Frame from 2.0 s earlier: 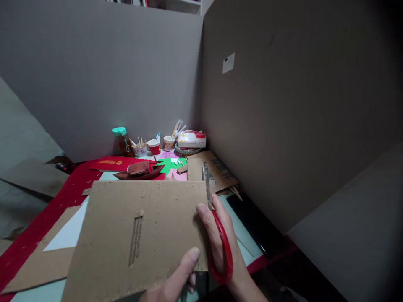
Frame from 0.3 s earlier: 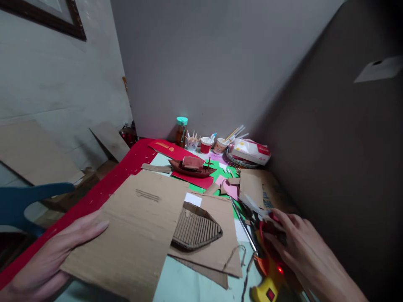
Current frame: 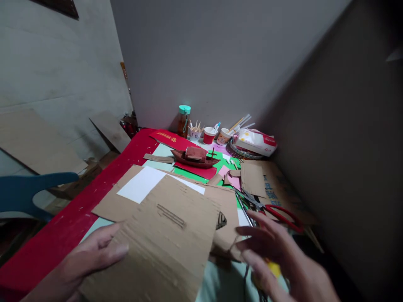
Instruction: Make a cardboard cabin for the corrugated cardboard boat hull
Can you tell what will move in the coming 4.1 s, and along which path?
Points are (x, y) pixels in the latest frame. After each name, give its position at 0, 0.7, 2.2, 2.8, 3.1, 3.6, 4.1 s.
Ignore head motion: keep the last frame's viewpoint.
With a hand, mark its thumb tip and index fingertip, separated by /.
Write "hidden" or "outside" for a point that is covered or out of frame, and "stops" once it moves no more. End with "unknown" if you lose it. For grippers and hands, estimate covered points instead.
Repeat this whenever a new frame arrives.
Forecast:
taped cardboard sheet: (165, 243) (191, 230) (200, 188) stops
left hand: (132, 241)/(149, 226) (162, 205)/(163, 212) (191, 157)/(187, 153) (190, 157)/(187, 156) stops
right hand: (245, 253)/(244, 217) (227, 217)/(221, 194) (214, 159)/(215, 160) (209, 158)/(207, 158) stops

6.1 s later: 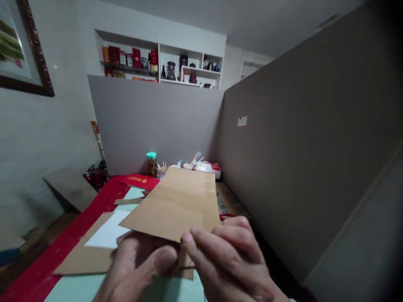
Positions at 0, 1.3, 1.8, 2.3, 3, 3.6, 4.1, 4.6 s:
taped cardboard sheet: (178, 204) (168, 206) (157, 204) (151, 202) (166, 202) (171, 210) (172, 218) (174, 227)
red-handled scissors: (220, 216) (220, 216) (215, 217) (226, 210) (202, 257) (208, 265) (217, 260) (217, 271)
right hand: (199, 249)/(178, 240) (232, 236)/(225, 229) (227, 224)/(224, 220) (224, 216)/(225, 205) (186, 273)/(188, 246) (197, 269)/(193, 278) (202, 257)/(211, 281) (200, 273)/(217, 295)

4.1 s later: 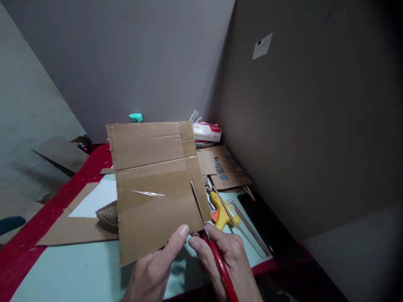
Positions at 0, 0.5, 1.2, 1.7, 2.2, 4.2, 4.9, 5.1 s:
taped cardboard sheet: (151, 191) (154, 202) (147, 216) (158, 226) (162, 237) (174, 252) (182, 253) (189, 251)
red-handled scissors: (209, 239) (210, 248) (199, 251) (206, 253) (207, 251) (214, 237) (217, 224) (228, 211)
right hand: (191, 234)/(201, 258) (187, 251)/(208, 269) (178, 274)/(193, 220) (179, 268)/(194, 217) (182, 263)/(195, 212) (193, 224)/(203, 189) (197, 207)/(201, 185) (218, 189)/(214, 182)

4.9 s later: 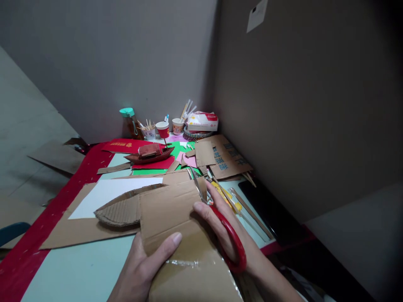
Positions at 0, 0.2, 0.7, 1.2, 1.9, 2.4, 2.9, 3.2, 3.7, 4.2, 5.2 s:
taped cardboard sheet: (184, 245) (191, 243) (145, 225) (120, 260) (123, 259) (47, 162) (119, 208) (125, 207) (133, 195) (135, 198) (143, 199)
red-handled scissors: (217, 214) (227, 201) (220, 180) (216, 172) (211, 180) (219, 177) (221, 177) stops
left hand: (181, 226)/(165, 206) (185, 224)/(166, 205) (135, 209)/(131, 194) (115, 247)/(147, 205) (106, 224)/(113, 217) (32, 177)/(6, 171) (97, 197)/(91, 185) (105, 188)/(118, 182) (115, 185)/(128, 183) (121, 190)/(126, 193) unknown
right hand: (195, 199)/(198, 177) (216, 179)/(212, 172) (220, 188)/(211, 173) (183, 187)/(191, 173) (185, 192)/(193, 174) (211, 172)/(209, 167) (121, 181)/(126, 171) (131, 202)/(129, 166) (148, 203)/(140, 183) (148, 206)/(138, 191) (157, 210)/(152, 196)

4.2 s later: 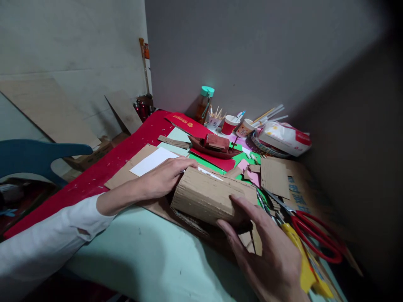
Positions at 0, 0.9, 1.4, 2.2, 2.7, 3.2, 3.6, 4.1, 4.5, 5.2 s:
taped cardboard sheet: (211, 195) (216, 202) (215, 205) (206, 211) (204, 207) (207, 205) (212, 200) (207, 197) (208, 197) (212, 206)
corrugated cardboard boat hull: (194, 223) (194, 223) (194, 223) hidden hidden hidden (221, 237) (220, 238) (213, 245) (213, 254)
right hand: (225, 217)/(231, 196) (230, 225)/(239, 210) (227, 239)/(239, 213) unknown

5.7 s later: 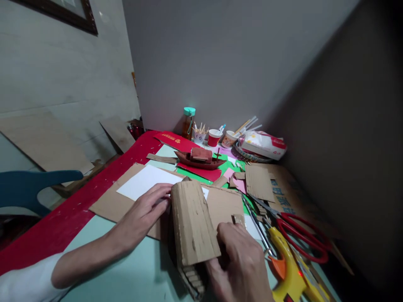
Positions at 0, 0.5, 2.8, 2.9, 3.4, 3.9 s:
taped cardboard sheet: (194, 221) (195, 214) (206, 220) (206, 218) (210, 223) (208, 223)
corrugated cardboard boat hull: (191, 270) (190, 264) (188, 174) stops
left hand: (171, 198)/(181, 193) (176, 195)/(182, 190) (174, 253)/(188, 225) (173, 248)/(188, 220) (179, 221)/(180, 216) (181, 207)/(188, 184)
right hand: (213, 245)/(221, 260) (211, 238)/(222, 254) (213, 230)/(214, 206) (214, 230)/(219, 204) (222, 235)/(225, 211) (216, 241)/(218, 204)

